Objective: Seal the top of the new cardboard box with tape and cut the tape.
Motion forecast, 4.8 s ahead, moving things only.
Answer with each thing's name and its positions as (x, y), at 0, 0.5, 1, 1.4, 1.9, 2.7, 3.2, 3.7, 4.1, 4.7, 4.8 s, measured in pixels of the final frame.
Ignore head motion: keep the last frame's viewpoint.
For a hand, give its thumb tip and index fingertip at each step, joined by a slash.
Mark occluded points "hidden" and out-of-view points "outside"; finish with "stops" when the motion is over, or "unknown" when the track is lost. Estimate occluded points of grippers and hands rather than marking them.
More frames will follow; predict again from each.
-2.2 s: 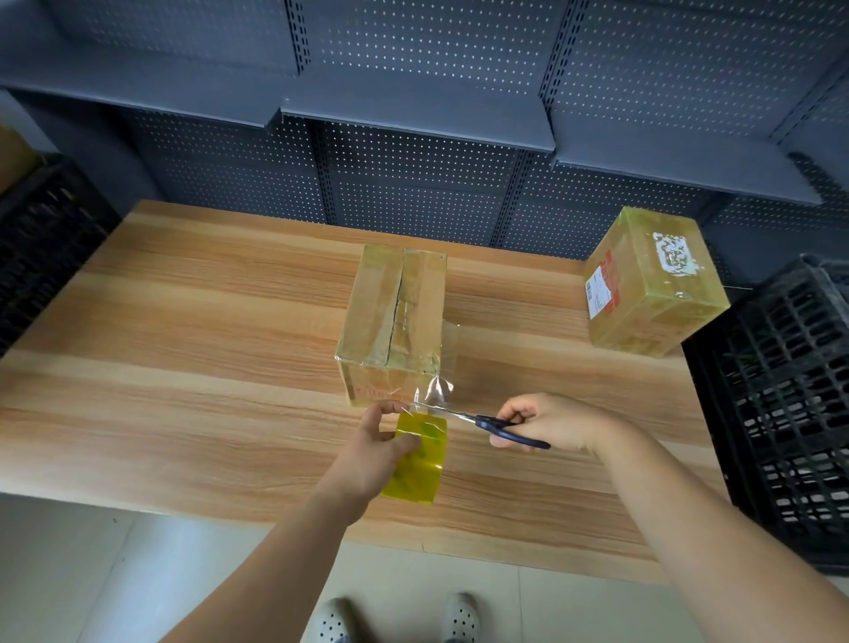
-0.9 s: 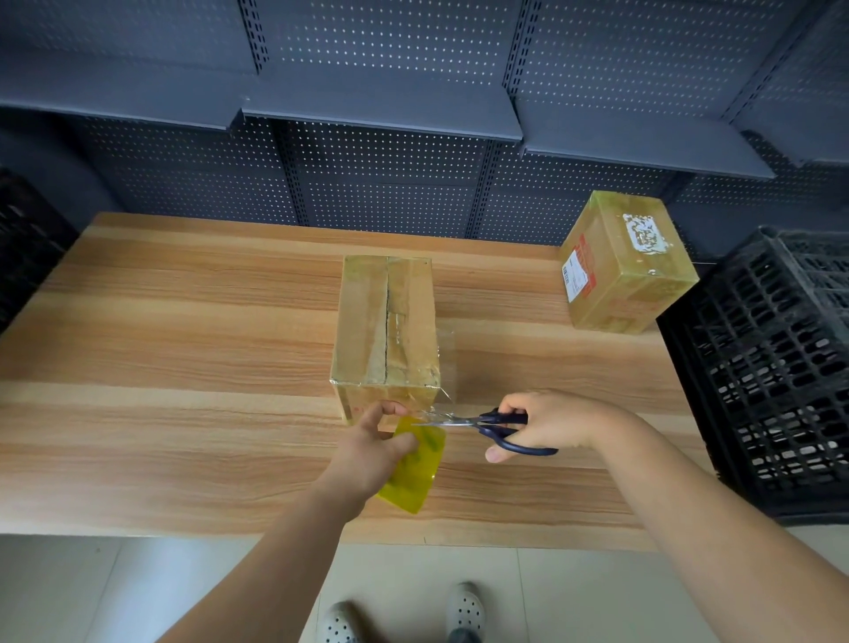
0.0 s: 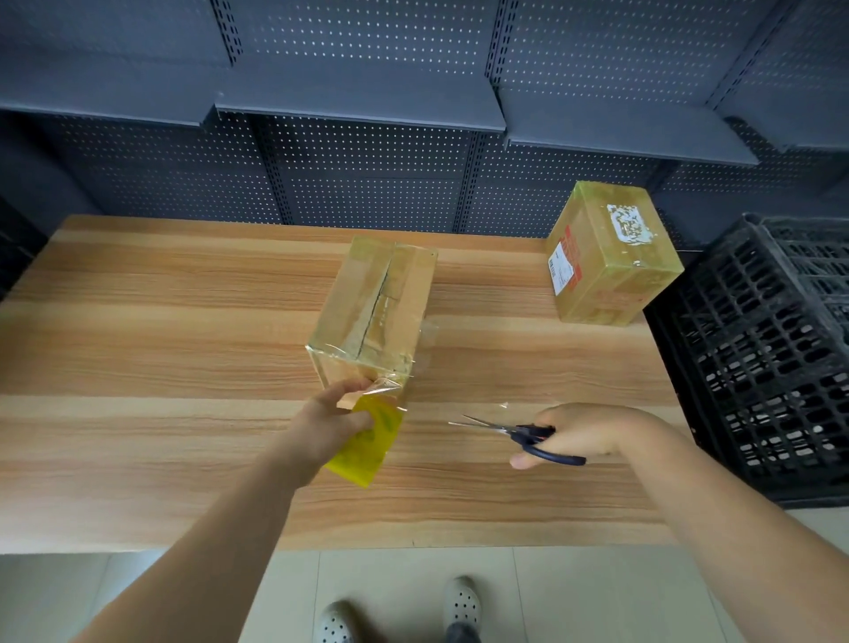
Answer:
yellow packing tape roll: (366, 441) (382, 450) (382, 451) (384, 447) (381, 447) (379, 452) stops
blue-handled scissors: (517, 434) (498, 402) (408, 323) (415, 309) (416, 307) (481, 426) (446, 413) (437, 413) (433, 410) stops
left hand: (375, 426)/(377, 390) (387, 433)/(391, 404) (388, 436)/(386, 408) (386, 421)/(384, 396) (391, 411)/(385, 394) (387, 422)/(383, 404) (385, 425)/(382, 405) (385, 422)/(381, 404) (384, 421)/(377, 405) stops
right hand: (506, 462)/(554, 450) (479, 429)/(508, 424) (380, 355)/(424, 323) (381, 340)/(429, 316) (380, 338)/(433, 317) (467, 457)/(489, 441) (436, 440)/(457, 428) (426, 442)/(444, 429) (427, 443)/(458, 431) (420, 445)/(456, 435) (423, 449)/(464, 431)

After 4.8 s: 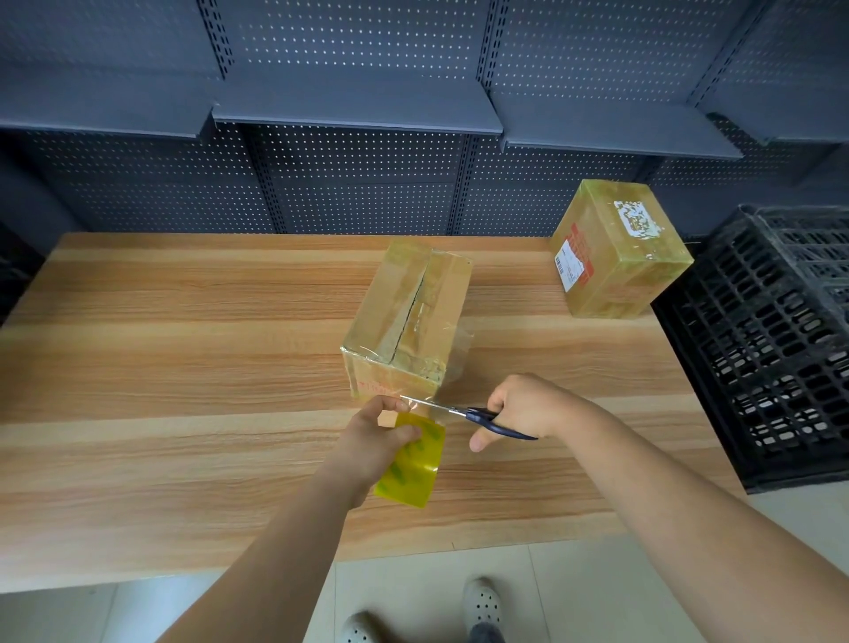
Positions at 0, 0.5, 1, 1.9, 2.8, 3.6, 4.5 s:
brown cardboard box with top seam: (406, 320) (406, 320) (406, 320) (406, 320) (474, 304) (468, 285) (464, 277)
yellow packing tape roll: (411, 459) (392, 484) (407, 434) (371, 430) (390, 379) stops
blue-handled scissors: (470, 415) (483, 390) (484, 398) (508, 394) (516, 400) (601, 422) (650, 411)
left hand: (419, 427)/(410, 412) (407, 442)/(397, 431) (415, 413)/(411, 390) (411, 451)/(409, 417) (481, 345)/(495, 323) (491, 316)/(496, 294) (495, 311)/(497, 290)
right hand: (467, 450)/(504, 430) (477, 429)/(524, 407) (469, 440)/(501, 411) (491, 424)/(532, 409) (499, 437)/(527, 432) (592, 441)/(607, 439) (494, 340)/(493, 340)

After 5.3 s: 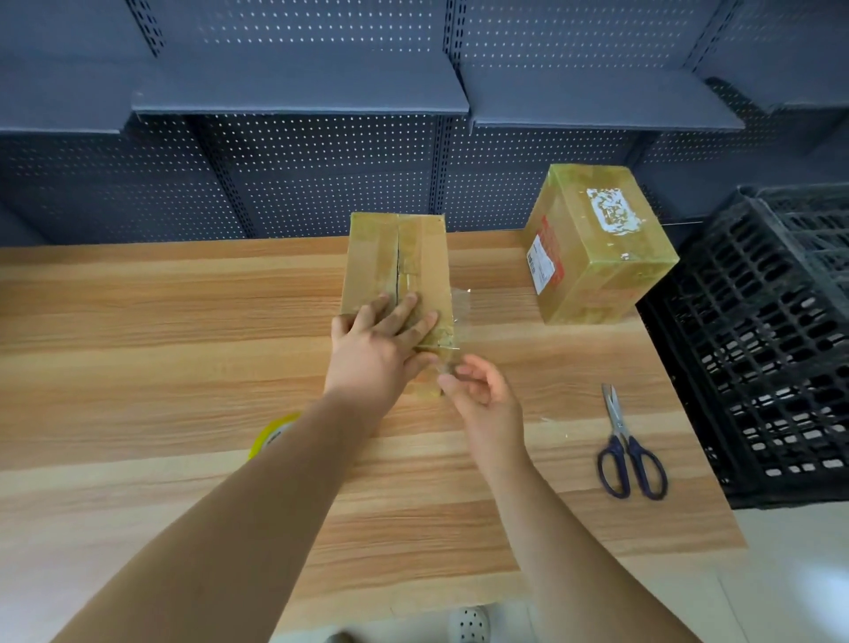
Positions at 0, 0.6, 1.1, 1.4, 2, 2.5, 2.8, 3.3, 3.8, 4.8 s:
left hand: (432, 353)/(424, 322) (438, 357)/(422, 322) (429, 366)/(412, 317) (429, 365)/(413, 315) (449, 347)/(438, 279) (443, 344)/(440, 281) (443, 344)/(440, 281) (435, 342)/(439, 279) (452, 314)/(430, 270) (425, 303)/(428, 269)
right hand: (439, 377)/(453, 362) (470, 376)/(464, 368) (448, 351)/(452, 318) (455, 367)/(439, 351) (465, 336)/(448, 349) (451, 357)/(446, 356) (461, 348)/(450, 346) (444, 366)/(444, 338) (449, 358)/(453, 328) (439, 354)/(438, 343)

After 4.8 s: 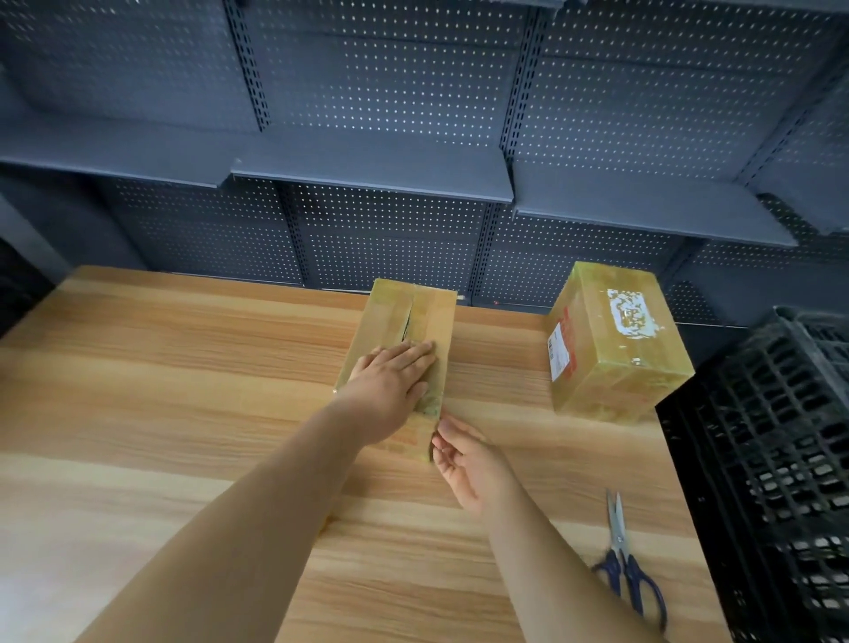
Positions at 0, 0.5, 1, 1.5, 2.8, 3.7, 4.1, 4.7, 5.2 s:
brown cardboard box with top seam: (398, 358) (398, 358) (398, 358) (398, 358) (398, 358) (398, 358) (396, 362) (413, 385) (383, 419)
yellow packing tape roll: (303, 517) (303, 517) (303, 517) (303, 517) (303, 517) (303, 517) (303, 517) (303, 517) (277, 502)
left hand: (426, 376)/(436, 344) (447, 411)/(434, 344) (426, 420)/(425, 346) (418, 414)/(425, 350) (419, 414)/(426, 352) (418, 415)/(425, 351) (402, 416)/(409, 356) (332, 406)/(384, 366) (303, 534)/(297, 511)
right hand: (433, 427)/(433, 416) (436, 433)/(433, 419) (437, 433)/(437, 409) (425, 441)/(427, 419) (432, 429)/(427, 423) (431, 427)/(426, 430) (431, 421)/(436, 385) (417, 437)/(421, 397) (396, 440)/(412, 417)

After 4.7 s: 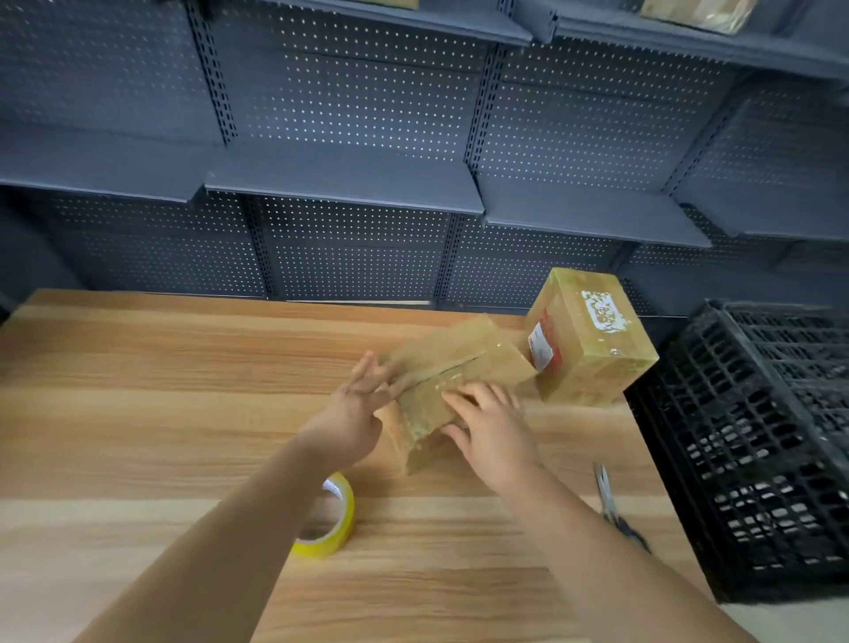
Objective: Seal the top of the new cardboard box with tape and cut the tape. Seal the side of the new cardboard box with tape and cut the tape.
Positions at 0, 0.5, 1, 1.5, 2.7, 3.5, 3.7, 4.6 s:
brown cardboard box with top seam: (452, 386) (461, 408) (464, 399) stops
yellow packing tape roll: (318, 514) (314, 509) (361, 535) (376, 537) (309, 496) (307, 426) (309, 417) (335, 413)
left hand: (362, 413)/(407, 372) (348, 535)/(334, 516) (341, 587)/(345, 576) (363, 601)/(368, 568) (293, 561)/(317, 526) (299, 500)/(314, 465) (300, 486)/(305, 471) (326, 477)/(337, 457)
right hand: (443, 434)/(442, 397) (431, 437)/(442, 415) (375, 528)/(387, 477) (398, 527)/(402, 490) (371, 504)/(369, 516) (369, 448)/(375, 440) (346, 441)/(345, 403) (382, 411)/(375, 402)

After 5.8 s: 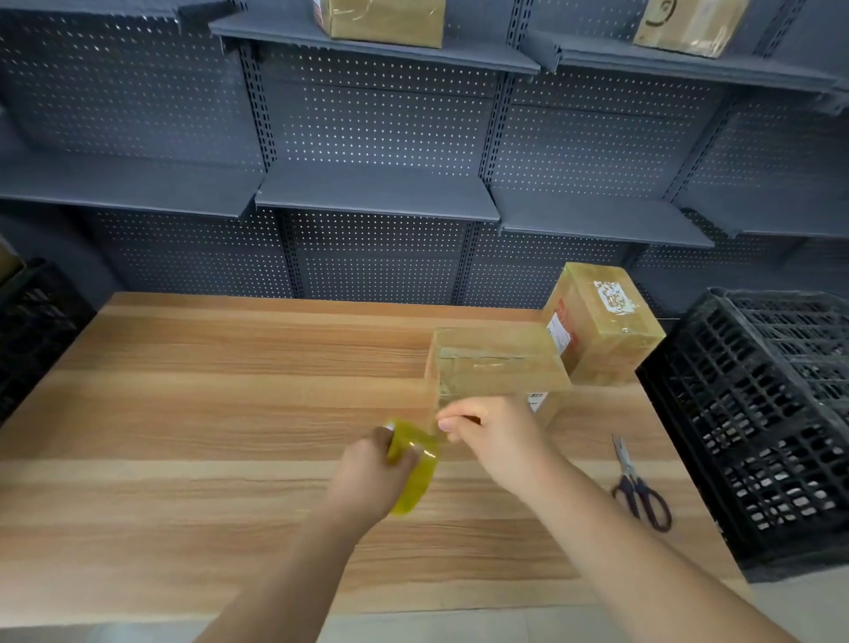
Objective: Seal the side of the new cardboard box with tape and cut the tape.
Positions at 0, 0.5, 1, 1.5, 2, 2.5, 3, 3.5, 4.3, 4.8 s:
yellow packing tape roll: (410, 467) (443, 469) (452, 471) (451, 459) (448, 462) (447, 468) (450, 466) (455, 472) (445, 475) (456, 487)
blue-handled scissors: (633, 483) (633, 483) (633, 483) (633, 483) (633, 483) (633, 483) (633, 483) (635, 480) (577, 442) (523, 424)
left hand: (419, 441)/(402, 455) (448, 452)/(446, 456) (463, 452)/(458, 458) (464, 434)/(454, 444) (453, 443)/(449, 446) (457, 447)/(451, 454) (457, 451)/(438, 446) (451, 460)/(439, 438) (442, 466)/(431, 441) (453, 477)/(440, 450)
right hand: (438, 422)/(430, 421) (462, 405)/(456, 407) (445, 362)/(440, 359) (436, 355)/(437, 357) (435, 361)/(439, 345) (436, 382)/(420, 361) (575, 397)/(571, 387) (626, 495)/(649, 509) (587, 477)/(585, 463) (527, 453)/(525, 433)

